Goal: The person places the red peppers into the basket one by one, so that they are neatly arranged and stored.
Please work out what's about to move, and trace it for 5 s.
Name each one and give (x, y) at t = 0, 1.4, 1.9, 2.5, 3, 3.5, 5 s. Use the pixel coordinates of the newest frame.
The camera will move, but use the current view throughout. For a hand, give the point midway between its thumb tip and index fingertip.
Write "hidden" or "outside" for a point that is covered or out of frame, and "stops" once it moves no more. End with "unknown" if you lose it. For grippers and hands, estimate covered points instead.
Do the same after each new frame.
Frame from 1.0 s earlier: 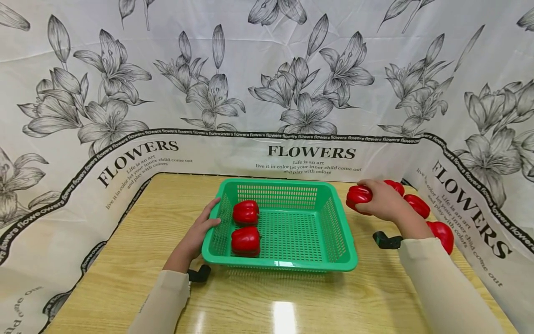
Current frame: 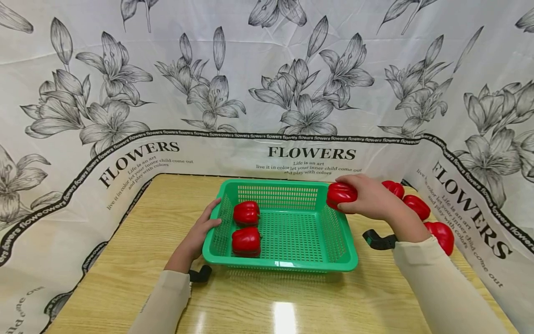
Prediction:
red bell pepper: (343, 197) (305, 204) (292, 204) (285, 206) (280, 210) (277, 212) (273, 213)
right hand: (346, 192) (307, 202) (295, 201) (288, 202) (283, 207) (280, 209) (277, 210)

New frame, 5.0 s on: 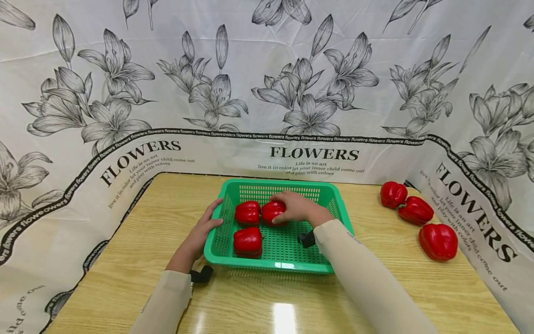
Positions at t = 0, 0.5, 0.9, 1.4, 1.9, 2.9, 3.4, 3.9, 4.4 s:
right hand: (279, 210) (279, 211) (280, 202) (294, 195) (318, 188) (377, 197) (397, 207) (413, 218) (432, 233)

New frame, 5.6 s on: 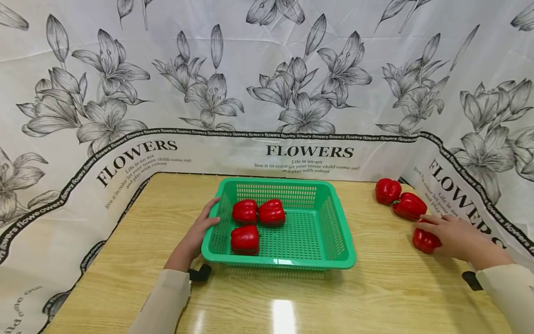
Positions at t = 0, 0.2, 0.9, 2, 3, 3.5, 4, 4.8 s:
large red bell pepper: (431, 238) (428, 240) (418, 238) (384, 222) (365, 211) (353, 209) (339, 209) (316, 213)
right hand: (428, 239) (424, 236) (413, 234) (380, 215) (363, 203) (350, 201) (336, 201) (313, 207)

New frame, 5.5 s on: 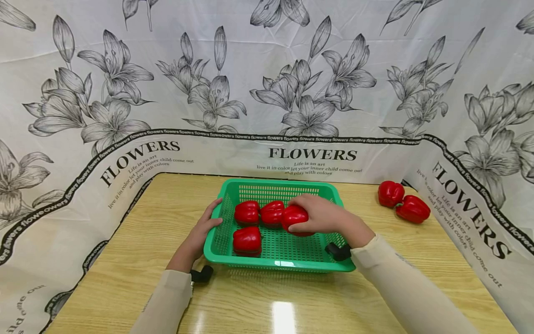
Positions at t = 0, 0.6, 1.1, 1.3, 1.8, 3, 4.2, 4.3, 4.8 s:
large red bell pepper: (300, 220) (290, 228) (286, 233) (286, 236) (284, 239) (281, 241) stops
right hand: (297, 217) (288, 225) (283, 231) (283, 233) (281, 237) (279, 240) (298, 226) (301, 223) (315, 214)

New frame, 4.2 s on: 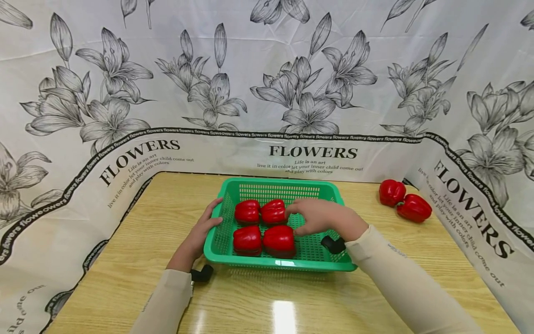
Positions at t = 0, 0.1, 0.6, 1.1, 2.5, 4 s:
right hand: (299, 225) (302, 223) (315, 213) (329, 203) (370, 192) (406, 197)

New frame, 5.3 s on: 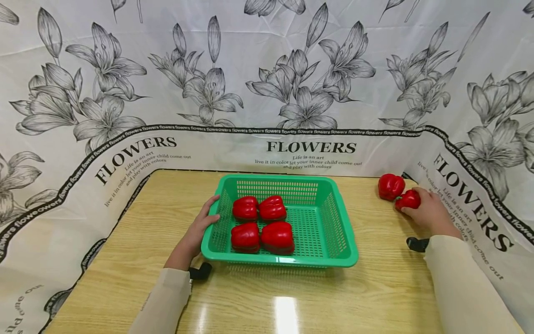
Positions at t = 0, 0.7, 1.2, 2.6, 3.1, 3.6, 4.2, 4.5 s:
elongated red bell pepper: (411, 202) (410, 210) (408, 214) (405, 219) (403, 219) (391, 219) (380, 216) (376, 212)
right hand: (413, 198) (412, 202) (412, 204) (408, 216) (403, 217) (390, 216) (380, 211) (376, 208)

